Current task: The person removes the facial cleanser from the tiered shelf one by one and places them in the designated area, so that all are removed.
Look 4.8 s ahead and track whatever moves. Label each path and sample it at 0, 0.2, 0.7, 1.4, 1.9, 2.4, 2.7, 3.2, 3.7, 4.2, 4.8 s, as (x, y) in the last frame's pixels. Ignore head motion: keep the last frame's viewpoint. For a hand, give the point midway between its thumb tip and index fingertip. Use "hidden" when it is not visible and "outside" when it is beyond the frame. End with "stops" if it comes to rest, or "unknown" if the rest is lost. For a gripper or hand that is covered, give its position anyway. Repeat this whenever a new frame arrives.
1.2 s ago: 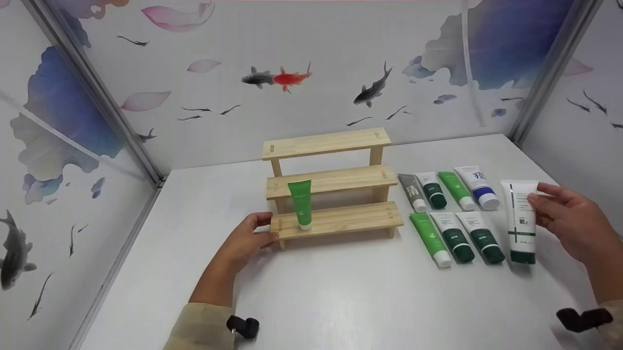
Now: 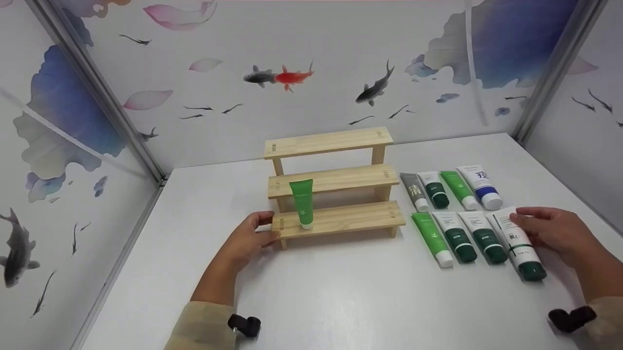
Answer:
light green tube with white cap: (304, 203) (304, 203) (304, 203) (304, 203) (304, 203) (304, 203) (304, 203) (303, 203) (303, 204) (315, 203) (360, 197)
right hand: (517, 213) (522, 214) (524, 206) (452, 199) (395, 200) (350, 195) (331, 194) (315, 193) (313, 195) (326, 192) (371, 185)

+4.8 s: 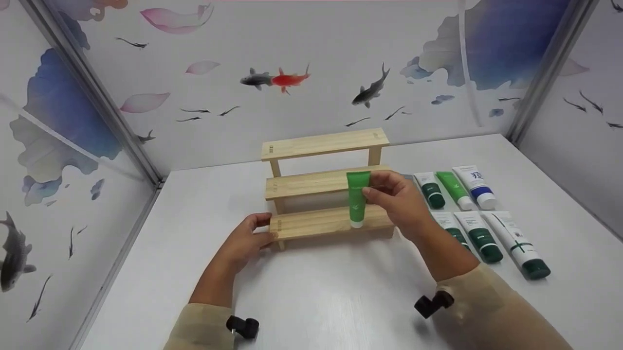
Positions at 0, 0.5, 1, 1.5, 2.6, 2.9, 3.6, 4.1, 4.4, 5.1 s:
light green tube with white cap: (357, 198) (405, 194) (449, 194) (499, 194) (539, 221) (539, 228) (537, 234) (538, 235) (538, 235) hidden
right hand: (367, 186) (415, 182) (460, 182) (510, 181) (544, 201) (545, 207) (541, 213) (550, 210) (538, 198) (459, 189)

